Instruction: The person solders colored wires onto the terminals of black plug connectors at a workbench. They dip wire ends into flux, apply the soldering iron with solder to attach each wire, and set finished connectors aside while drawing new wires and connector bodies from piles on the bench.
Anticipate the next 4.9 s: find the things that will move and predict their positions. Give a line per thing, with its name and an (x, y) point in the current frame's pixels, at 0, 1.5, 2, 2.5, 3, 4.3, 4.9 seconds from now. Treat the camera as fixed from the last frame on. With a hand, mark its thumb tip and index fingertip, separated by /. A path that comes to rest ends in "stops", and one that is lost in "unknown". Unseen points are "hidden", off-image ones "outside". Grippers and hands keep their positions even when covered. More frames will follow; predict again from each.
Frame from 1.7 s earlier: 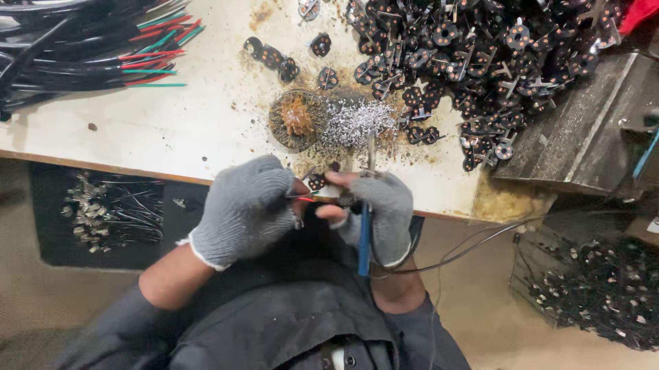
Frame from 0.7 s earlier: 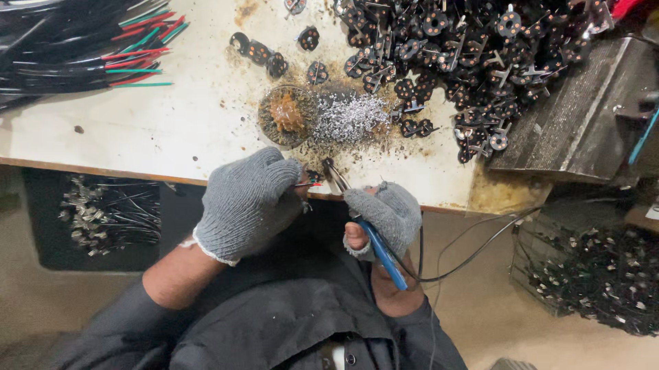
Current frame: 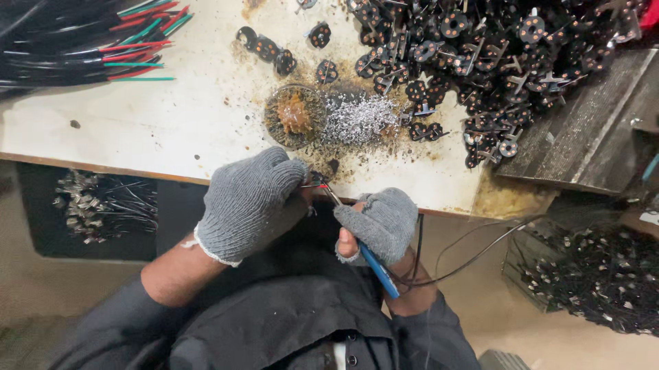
blue-handled soldering iron: (357, 237) (359, 241) (365, 238) (378, 218) (370, 190) (382, 193) (384, 199)
round black plug connector: (315, 178) (315, 178) (315, 178) (315, 178) (316, 178) (319, 167) (315, 151)
left hand: (309, 191)/(297, 186) (307, 191)/(295, 186) (306, 190)/(297, 184) (305, 191)/(299, 184) (306, 195)/(297, 184) (305, 198)/(301, 191) (303, 212)/(301, 198)
right hand: (342, 224)/(338, 213) (341, 231)/(342, 215) (346, 229)/(348, 211) (358, 223)/(372, 193) (331, 192)/(348, 169) (320, 209)/(337, 185) (329, 205)/(378, 181)

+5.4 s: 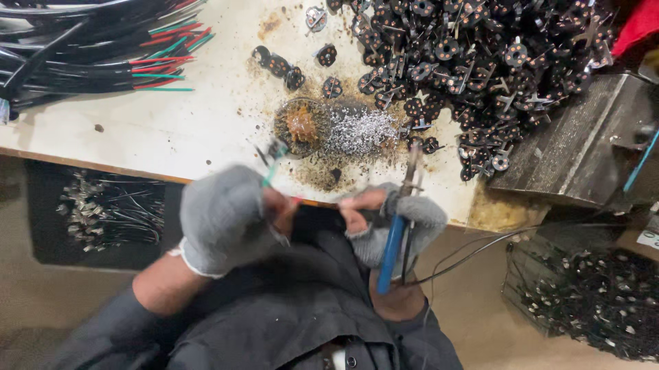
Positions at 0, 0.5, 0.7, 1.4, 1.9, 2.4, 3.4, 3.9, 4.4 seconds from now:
blue-handled soldering iron: (398, 219) (398, 199) (398, 199) (379, 213) (346, 208) (350, 201) (356, 242) stops
black cable with colored wires: (276, 192) (251, 122) (251, 124) (286, 225) (299, 195) (304, 185) stops
round black plug connector: (276, 150) (261, 87) (260, 90) (317, 193) (312, 194) (310, 185) stops
left hand: (296, 197)/(278, 203) (274, 131)/(262, 128) (275, 131)/(262, 129) (303, 249)/(291, 239) (301, 224)/(286, 211) (296, 210)/(290, 189) (303, 196)/(293, 191) stops
right hand: (345, 199)/(385, 187) (349, 190)/(398, 181) (349, 190)/(398, 182) (335, 210)/(343, 186) (312, 202)/(318, 191) (313, 198)/(321, 182) (330, 240)/(337, 217) (333, 235)/(333, 219) (333, 232)/(333, 215)

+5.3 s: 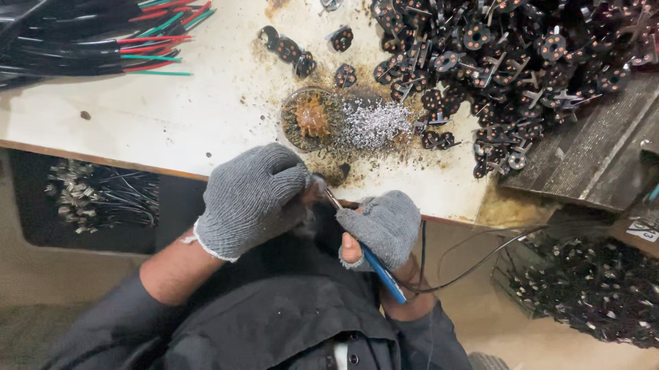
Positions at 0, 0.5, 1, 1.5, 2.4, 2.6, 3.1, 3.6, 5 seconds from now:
blue-handled soldering iron: (361, 244) (363, 241) (372, 231) (368, 222) (385, 203) (369, 198) (365, 196) (399, 195) (471, 136)
black cable with colored wires: (309, 182) (311, 179) (311, 179) (311, 179) (313, 180) (310, 179) (273, 192) hidden hidden
left hand: (316, 191)/(301, 185) (310, 200)/(301, 183) (312, 189)/(300, 185) (313, 189)/(300, 186) (311, 189)/(298, 186) (306, 195)/(297, 186) (252, 218)/(256, 189) (373, 109)/(388, 72) (298, 240)/(297, 224)
right hand: (341, 230)/(341, 216) (343, 230)/(344, 214) (347, 226)/(358, 209) (334, 224)/(355, 201) (342, 202)/(349, 186) (330, 192)/(335, 176) (330, 187)/(340, 176) (353, 176)/(391, 164) (448, 118)/(484, 107)

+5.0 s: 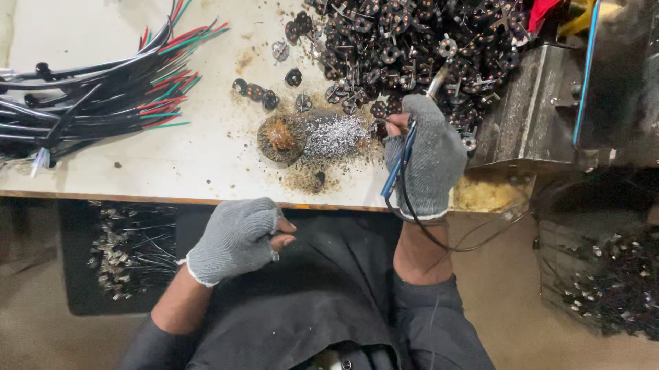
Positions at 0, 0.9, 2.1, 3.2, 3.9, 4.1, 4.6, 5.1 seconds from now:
blue-handled soldering iron: (413, 128) (348, 199) (361, 189) (340, 191) (359, 210) (364, 212) (369, 212) (371, 218)
round black plug connector: (380, 129) (295, 200) (297, 195) (305, 186) stops
black cable with colored wires: hidden hidden hidden (137, 61) (285, 215) (290, 218) (289, 216) (305, 212)
left hand: (293, 247)/(289, 233) (304, 212)/(286, 200) (302, 210)/(306, 187) (128, 84)/(124, 73) (278, 215)/(279, 217) (285, 219)/(288, 220) (305, 226)/(295, 210) (300, 230)/(303, 217)
right hand: (393, 120)/(413, 103) (304, 200)/(312, 195) (330, 189)/(337, 178) (303, 189)/(321, 182) (313, 224)/(345, 197) (307, 224)/(322, 202) (315, 211)/(341, 196) (316, 211)/(356, 203)

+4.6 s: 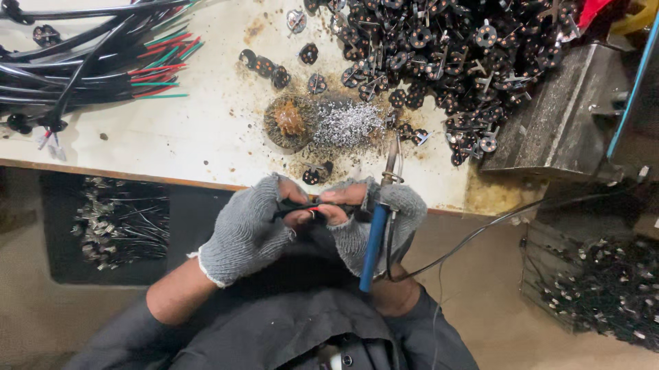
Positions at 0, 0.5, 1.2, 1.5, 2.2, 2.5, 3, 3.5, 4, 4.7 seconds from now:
blue-handled soldering iron: (381, 212) (381, 217) (377, 208) (379, 207) (374, 205) (385, 206) (356, 191) (349, 191) (356, 200) (355, 232)
black cable with colored wires: (293, 208) (310, 203) (294, 208) (293, 210) (289, 207) (286, 213) (232, 115) (236, 118) (281, 194) (290, 198)
left hand: (308, 219)/(299, 201) (301, 220)/(306, 207) (305, 211)/(303, 205) (306, 215)/(304, 209) (305, 213)/(297, 211) (303, 208)/(292, 206) (261, 122)/(250, 123) (262, 121)/(248, 122) (289, 205)/(289, 191) (298, 208)/(293, 191)
right hand: (322, 205)/(352, 192) (322, 204)/(367, 200) (322, 208)/(335, 204) (323, 210)/(331, 205) (320, 213)/(327, 207) (330, 211)/(338, 203) (316, 184)/(337, 179) (306, 188)/(328, 176) (314, 202)/(332, 181) (333, 225)/(336, 208)

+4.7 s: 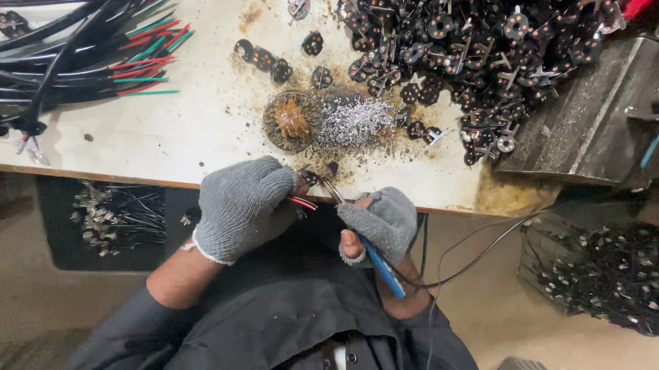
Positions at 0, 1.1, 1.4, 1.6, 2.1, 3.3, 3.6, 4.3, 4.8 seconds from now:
blue-handled soldering iron: (360, 236) (355, 238) (360, 239) (357, 239) (354, 240) (362, 239) (370, 220) (361, 188) (366, 207)
right hand: (338, 229)/(340, 211) (332, 227)/(330, 214) (337, 230)/(337, 216) (334, 230)/(335, 218) (330, 230)/(330, 216) (344, 228)/(345, 212) (352, 217)/(358, 201) (320, 184)/(327, 174) (313, 192)/(331, 197)

